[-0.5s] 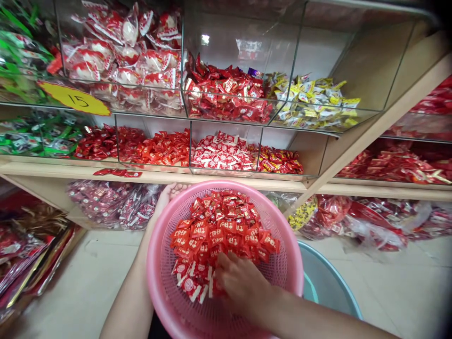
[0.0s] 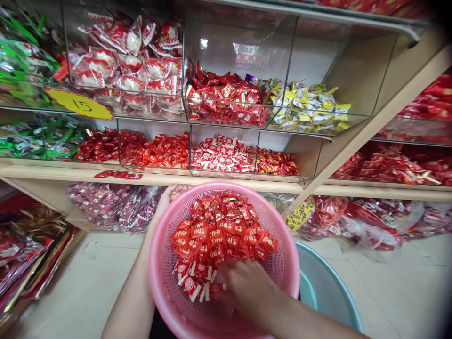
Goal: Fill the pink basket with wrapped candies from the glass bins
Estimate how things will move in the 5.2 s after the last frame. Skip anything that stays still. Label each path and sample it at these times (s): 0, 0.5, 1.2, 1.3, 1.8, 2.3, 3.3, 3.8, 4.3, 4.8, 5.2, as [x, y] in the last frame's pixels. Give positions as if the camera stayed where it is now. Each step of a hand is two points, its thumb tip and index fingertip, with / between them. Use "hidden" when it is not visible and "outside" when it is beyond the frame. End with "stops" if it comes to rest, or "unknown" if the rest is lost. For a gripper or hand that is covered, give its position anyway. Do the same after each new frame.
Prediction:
pink plastic basket: [224, 266] [213, 261] [203, 288] [201, 286] [201, 256] [202, 245] [209, 239] [208, 242] stops
left hand: [178, 186]/[180, 183] [162, 184]/[177, 185] [155, 212]/[165, 214] [157, 212]/[167, 215] [164, 194]/[168, 199] [164, 187]/[163, 193] [168, 234]/[161, 217] [167, 234]/[161, 215] stops

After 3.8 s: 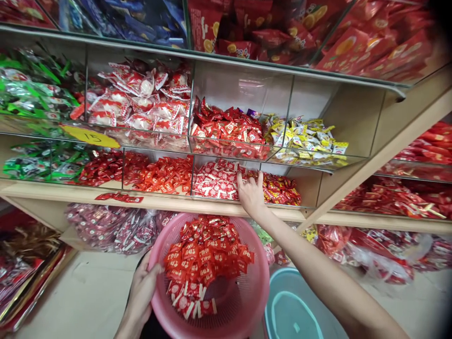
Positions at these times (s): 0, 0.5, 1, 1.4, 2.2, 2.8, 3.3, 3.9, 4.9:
right hand: [243, 186]/[240, 173] [246, 199]/[241, 178] [211, 306]/[194, 278] [205, 303]/[188, 280] [203, 299]/[185, 271] [231, 191]/[233, 189] [232, 192]/[234, 187] [238, 183]/[239, 178] [202, 289]/[196, 280]

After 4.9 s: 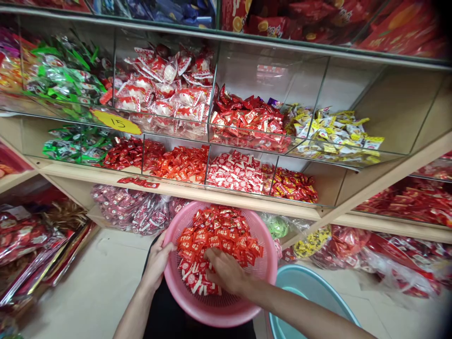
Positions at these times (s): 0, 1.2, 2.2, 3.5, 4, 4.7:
right hand: [211, 271]/[206, 262] [246, 186]/[241, 184] [203, 250]/[204, 246] [210, 261]/[205, 259] [208, 265]/[206, 263] [203, 267]/[200, 266]

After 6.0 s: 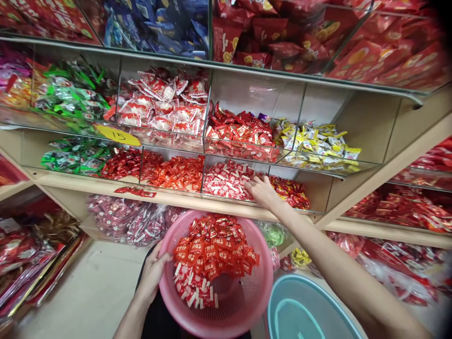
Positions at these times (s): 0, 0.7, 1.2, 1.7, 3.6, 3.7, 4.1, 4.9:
red and white wrapped candies: hidden hidden [215, 241] [197, 271] hidden hidden hidden hidden
right hand: [250, 188]/[249, 189] [250, 189]/[247, 190] [217, 243]/[214, 241] [199, 285]/[198, 274] [220, 295]/[220, 301] unknown

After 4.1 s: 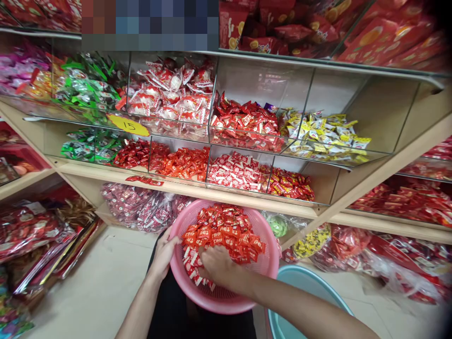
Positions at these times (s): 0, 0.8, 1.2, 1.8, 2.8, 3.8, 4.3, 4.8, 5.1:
pink plastic basket: [224, 256] [217, 260] [216, 264] [210, 254] [215, 264] [216, 264] [221, 258] [220, 260] [219, 261]
left hand: [181, 240]/[181, 221] [177, 243]/[175, 224] [174, 247]/[176, 225] [167, 247]/[166, 224] [173, 247]/[173, 227] [175, 246]/[174, 226] [180, 247]/[177, 227] [178, 247]/[178, 228] [175, 243]/[180, 224]
right hand: [202, 269]/[202, 257] [267, 246]/[263, 242] [274, 253]/[270, 247] [261, 241]/[257, 234] [246, 179]/[245, 163] [208, 249]/[189, 233] [243, 174]/[239, 167] [242, 175]/[241, 173] [245, 175]/[245, 170]

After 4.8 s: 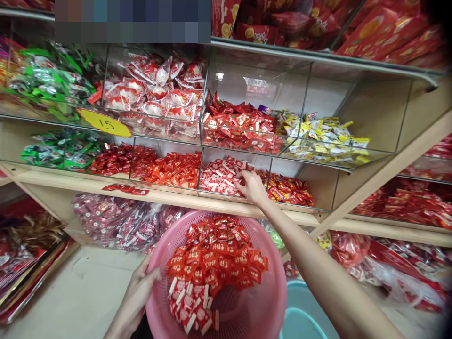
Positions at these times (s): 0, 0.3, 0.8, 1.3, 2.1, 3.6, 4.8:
red and white wrapped candies: hidden [241, 180] [183, 259] [171, 279] hidden hidden hidden
right hand: [238, 181]/[236, 179] [241, 180]/[240, 176] [180, 265]/[177, 255] [156, 291]/[165, 280] [234, 179]/[226, 174] [188, 295]/[194, 282] [227, 188]/[226, 179]

